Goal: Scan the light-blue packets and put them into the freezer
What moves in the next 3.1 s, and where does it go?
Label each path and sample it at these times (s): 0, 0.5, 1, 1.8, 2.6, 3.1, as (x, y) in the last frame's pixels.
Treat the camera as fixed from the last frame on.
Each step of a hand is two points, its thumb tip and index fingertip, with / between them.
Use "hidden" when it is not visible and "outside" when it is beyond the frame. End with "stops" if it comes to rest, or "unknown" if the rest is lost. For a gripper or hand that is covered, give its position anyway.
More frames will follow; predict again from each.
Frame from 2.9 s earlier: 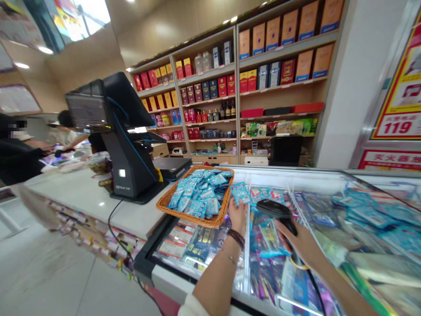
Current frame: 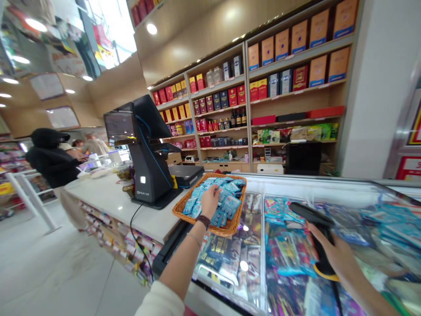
black handheld barcode scanner: (318, 228) (318, 227) (310, 227) (302, 232) outside outside
light-blue packet: (220, 189) (255, 191) (262, 194) (260, 199) hidden hidden
left hand: (219, 190)/(220, 190) (246, 189)/(244, 189) (258, 196)/(255, 198) (257, 202)/(253, 202) (407, 240)/(385, 229) (344, 228)/(331, 211)
right hand: (305, 224)/(309, 239) (306, 225)/(309, 239) (299, 227)/(304, 245) (292, 233)/(304, 252) outside outside

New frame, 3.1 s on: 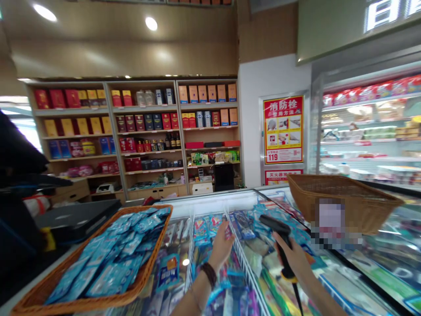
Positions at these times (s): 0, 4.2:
black handheld barcode scanner: (282, 237) (223, 237)
left hand: (236, 234)/(230, 222) (156, 228)/(156, 228)
right hand: (271, 232)/(277, 248) (214, 239)/(220, 252)

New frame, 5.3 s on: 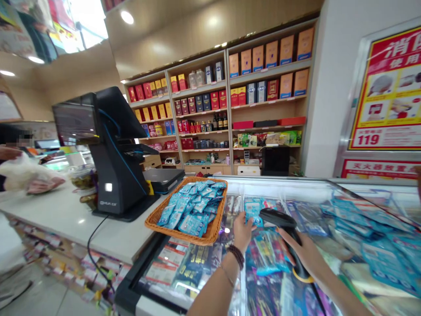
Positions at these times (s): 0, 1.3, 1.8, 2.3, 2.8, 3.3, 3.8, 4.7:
black handheld barcode scanner: (285, 228) (394, 248) outside (317, 222) (282, 223) (291, 228) (291, 228) (277, 233)
light-blue packet: (253, 211) (298, 231) hidden hidden hidden hidden hidden hidden
light-blue packet: hidden hidden hidden hidden hidden (208, 208) (244, 205) (245, 212)
left hand: (258, 217)/(252, 216) (301, 233)/(292, 223) unknown
right hand: (276, 229)/(284, 248) (374, 239)/(384, 261) outside (304, 219)/(308, 233) (273, 225)/(278, 243) (279, 226)/(284, 242) (281, 227)/(284, 244) (273, 238)/(282, 254)

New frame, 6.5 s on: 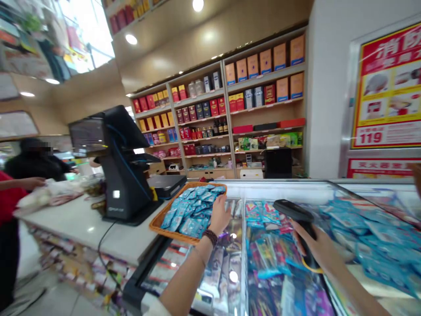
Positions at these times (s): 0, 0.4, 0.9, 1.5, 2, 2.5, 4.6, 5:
black handheld barcode scanner: (300, 221) (276, 223) (279, 225) (280, 225) (279, 227) (284, 227) outside (312, 223)
light-blue packet: hidden hidden (214, 201) (215, 201) (220, 197) (250, 211) hidden hidden
left hand: (228, 208)/(229, 197) (208, 208)/(204, 194) (214, 208)/(217, 210) (214, 209)/(210, 202) (216, 204)/(215, 201) (251, 214)/(246, 213) (360, 226)/(340, 204) (259, 216)/(262, 206)
right hand: (289, 220)/(296, 236) (267, 224)/(274, 241) (270, 225)/(275, 239) (271, 224)/(277, 239) (269, 227)/(275, 239) (275, 226)/(276, 236) (405, 247)/(415, 275) (298, 221)/(304, 236)

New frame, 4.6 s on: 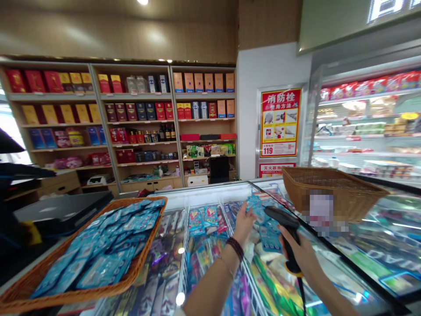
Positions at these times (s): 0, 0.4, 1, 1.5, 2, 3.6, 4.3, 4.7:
black handheld barcode scanner: (287, 227) (234, 222) (213, 232) (212, 233) (209, 236) (299, 228) (267, 225) (217, 224)
light-blue packet: hidden hidden (146, 220) (156, 210) (188, 224) hidden hidden hidden
left hand: (260, 216)/(251, 201) (195, 227)/(198, 216) (142, 226)/(147, 221) (155, 216)/(152, 213) (189, 229)/(186, 228) unknown
right hand: (277, 225)/(282, 242) (224, 223)/(229, 235) (203, 233)/(208, 248) (203, 235)/(208, 249) (202, 240)/(210, 254) (286, 224)/(295, 242) (258, 224)/(263, 237) (210, 227)/(216, 240)

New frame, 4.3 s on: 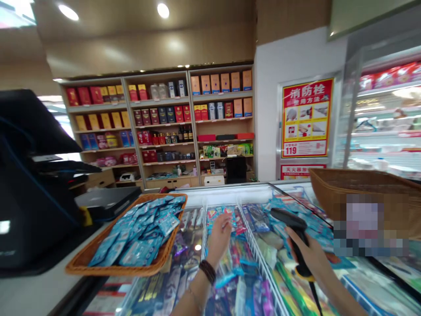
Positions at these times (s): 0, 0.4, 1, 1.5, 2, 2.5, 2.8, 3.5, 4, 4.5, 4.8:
black handheld barcode scanner: (294, 230) (238, 223) (238, 228) (233, 231) (228, 236) (225, 239) (231, 235) (345, 235) (312, 232) (224, 225) (221, 229)
light-blue packet: (168, 225) (171, 220) (170, 218) (195, 224) (195, 227) (197, 228) (198, 227) (285, 230) hidden hidden hidden
left hand: (231, 223)/(231, 215) (174, 223)/(174, 215) (174, 220)/(173, 219) (200, 229)/(197, 223) (201, 230)/(198, 226) (201, 231)/(199, 227) (203, 231)/(200, 228) (287, 230)/(281, 231) (266, 222)/(262, 210) (172, 222)/(175, 214) (150, 236)/(145, 221)
right hand: (283, 228)/(289, 242) (231, 225)/(237, 239) (229, 229)/(234, 244) (225, 234)/(232, 249) (222, 240)/(230, 255) (221, 242)/(231, 258) (225, 239)/(234, 254) (330, 231)/(343, 251) (301, 229)/(310, 246) (217, 229)/(225, 240) (213, 233)/(221, 244)

